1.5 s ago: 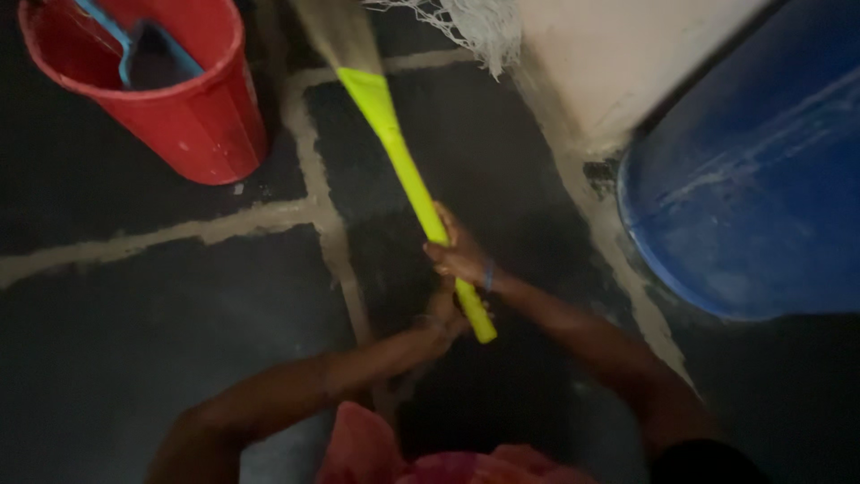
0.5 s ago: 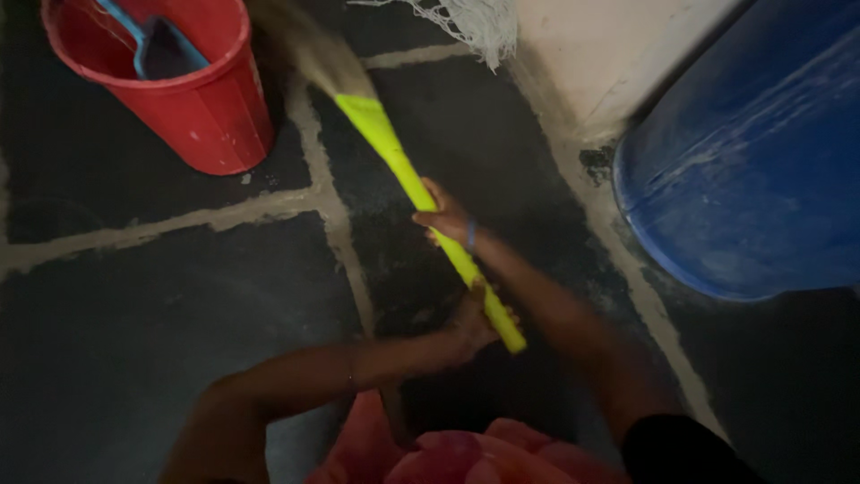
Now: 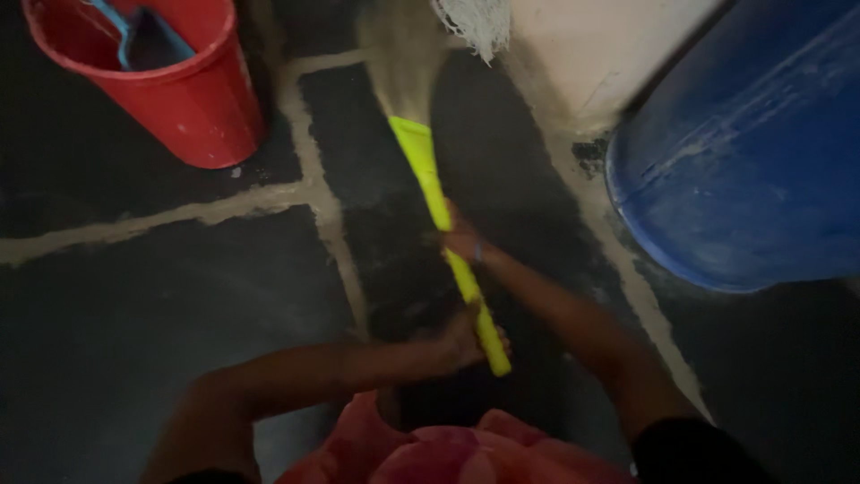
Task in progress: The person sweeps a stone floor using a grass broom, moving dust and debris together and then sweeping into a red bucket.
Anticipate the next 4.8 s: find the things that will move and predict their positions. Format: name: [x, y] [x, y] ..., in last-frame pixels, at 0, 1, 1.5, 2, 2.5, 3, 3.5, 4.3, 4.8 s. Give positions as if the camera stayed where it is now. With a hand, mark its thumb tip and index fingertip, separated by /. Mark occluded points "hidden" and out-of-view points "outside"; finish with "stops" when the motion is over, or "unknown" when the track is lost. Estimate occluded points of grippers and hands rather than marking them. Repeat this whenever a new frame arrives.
grass broom with neon yellow handle: [427, 177] [395, 162] [386, 144] [340, 160] [389, 219] [308, 139] [318, 102] [295, 118] [266, 63]
left hand: [475, 296]/[489, 313] [437, 277]/[456, 292] [418, 259]/[434, 278] [339, 293]/[358, 312] [310, 340]/[324, 369] [317, 263]/[348, 277] [343, 193]/[360, 204] [321, 192]/[338, 204] [298, 144]/[310, 155]
right hand: [429, 234]/[439, 195] [398, 216]/[408, 173] [386, 197]/[394, 162] [335, 217]/[357, 182] [331, 281]/[363, 256] [309, 197]/[335, 165] [329, 178]/[345, 138] [308, 178]/[314, 160] [192, 97]/[168, 58]

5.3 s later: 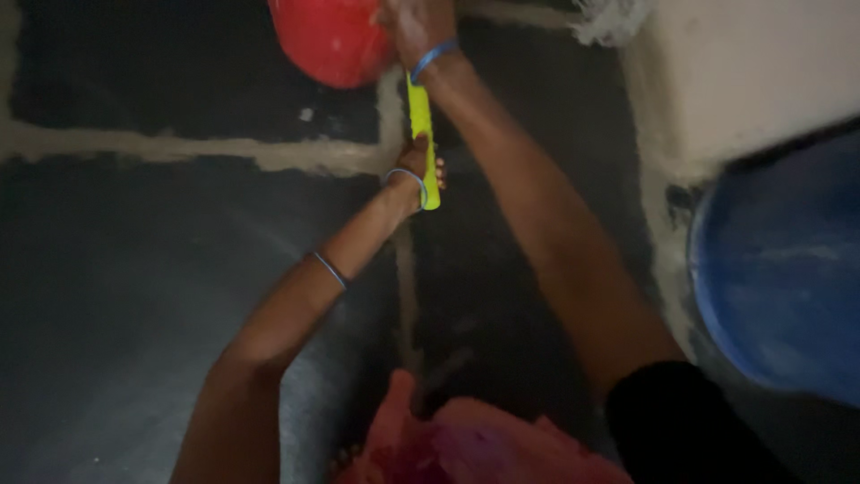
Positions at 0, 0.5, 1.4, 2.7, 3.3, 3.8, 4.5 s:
grass broom with neon yellow handle: [418, 94] [469, 55] [538, 90] [228, 115] [288, 172] [190, 185] [163, 309]
red plastic bucket: [333, 38] [570, 74] [658, 86] [619, 79] stops
left hand: [421, 135]/[438, 150] [486, 187]/[486, 194] [562, 213]/[556, 216] [285, 293]/[307, 307] [318, 311]/[337, 324] [205, 423]/[222, 430] outside
right hand: [383, 15]/[380, 2] [636, 64]/[638, 59] [674, 98]/[701, 64] [254, 223]/[268, 193] [283, 244]/[284, 240] [160, 313]/[201, 246] [172, 352]/[185, 284]

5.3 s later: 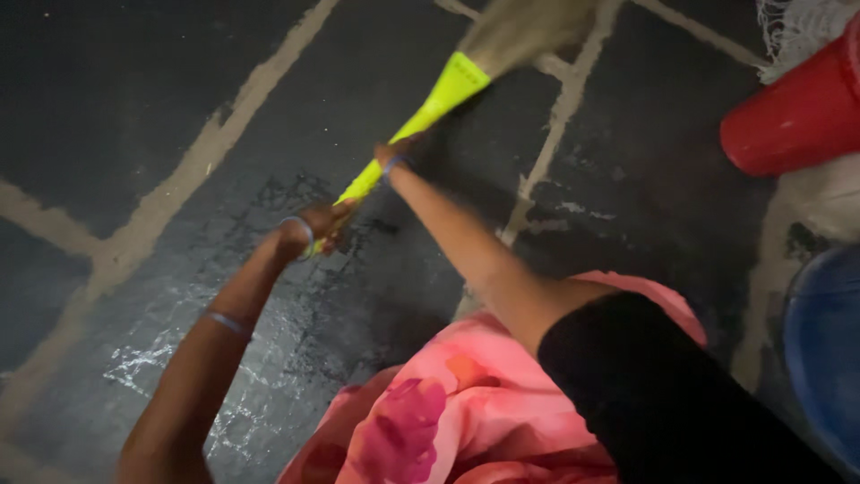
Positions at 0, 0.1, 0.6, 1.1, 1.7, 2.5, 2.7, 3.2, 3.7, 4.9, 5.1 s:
grass broom with neon yellow handle: [429, 114] [390, 106] [397, 133] [331, 113] [375, 166] [296, 231] [251, 221] [287, 94] [519, 117] [526, 65] [504, 57]
left hand: [352, 200]/[342, 224] [321, 211]/[320, 235] [316, 250]/[309, 274] [290, 247]/[297, 269] [289, 298]/[287, 318] [196, 413]/[202, 421] [182, 388]/[189, 403] [267, 262]/[265, 264] [468, 199]/[464, 211] [466, 161]/[466, 179] [468, 161]/[471, 180]
right hand: [378, 138]/[426, 119] [337, 135]/[388, 109] [345, 183]/[390, 169] [295, 182]/[335, 148] [320, 226]/[355, 206] [223, 319]/[235, 315] [186, 293]/[207, 284] [267, 155]/[277, 154] [476, 149]/[481, 153] [467, 122]/[495, 109] [457, 124]/[479, 104]

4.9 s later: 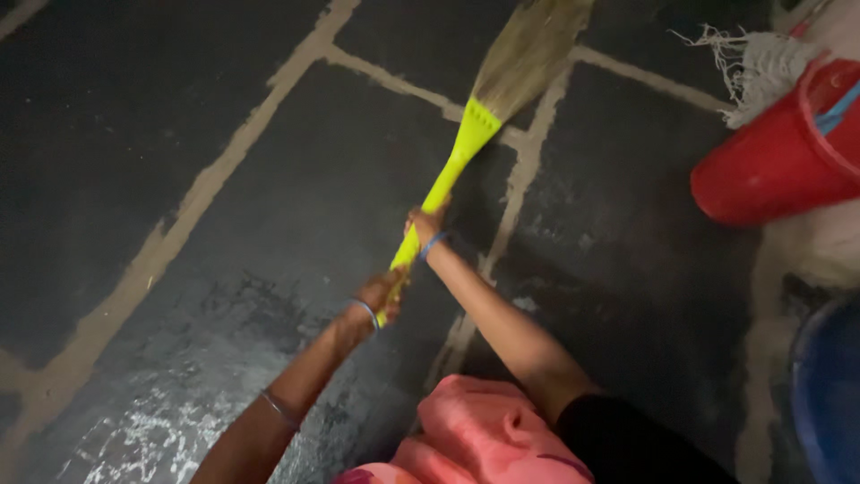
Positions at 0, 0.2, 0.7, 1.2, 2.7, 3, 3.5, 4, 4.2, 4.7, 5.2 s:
grass broom with neon yellow handle: [461, 155] [440, 145] [477, 65] [485, 102] [451, 59] [509, 64] [482, 74] [454, 66] [499, 87] [445, 80] [520, 38]
left hand: [398, 267]/[403, 283] [405, 263]/[411, 280] [450, 194]/[452, 218] [457, 212]/[465, 232] [447, 173]/[455, 193] [473, 176]/[477, 196] [458, 173]/[466, 192] [447, 188]/[451, 204] [457, 193]/[460, 210] [417, 193]/[425, 212] [513, 171]/[522, 180]
right hand: [413, 209]/[442, 191] [404, 211]/[427, 187] [434, 129]/[451, 108] [448, 166]/[481, 130] [437, 144]/[459, 123] [474, 144]/[499, 128] [453, 153]/[478, 135] [437, 156]/[459, 135] [458, 168]/[485, 152] [417, 168]/[444, 142] [502, 126]/[523, 95]

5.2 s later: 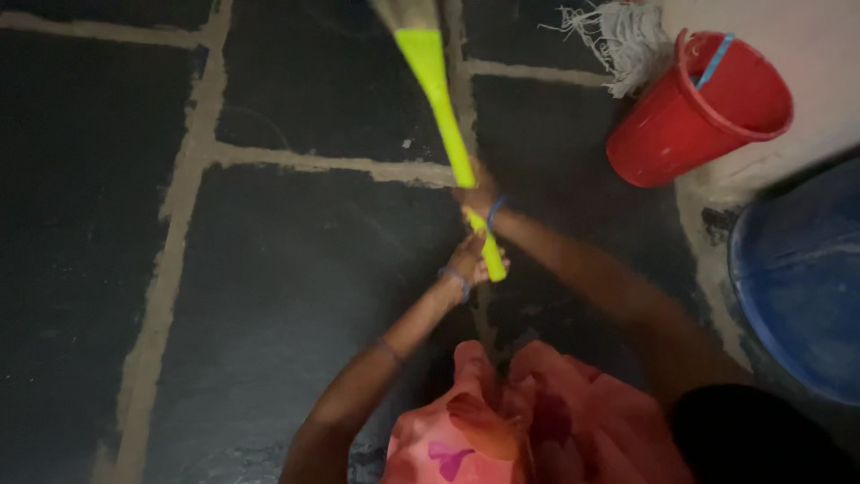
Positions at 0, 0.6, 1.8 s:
grass broom with neon yellow handle: [439, 101] [515, 97] [512, 47]
left hand: [481, 231]/[488, 232] [472, 204]/[479, 219] [510, 150]/[516, 167]
right hand: [452, 190]/[461, 153] [479, 161]/[496, 146] [496, 130]/[510, 105]

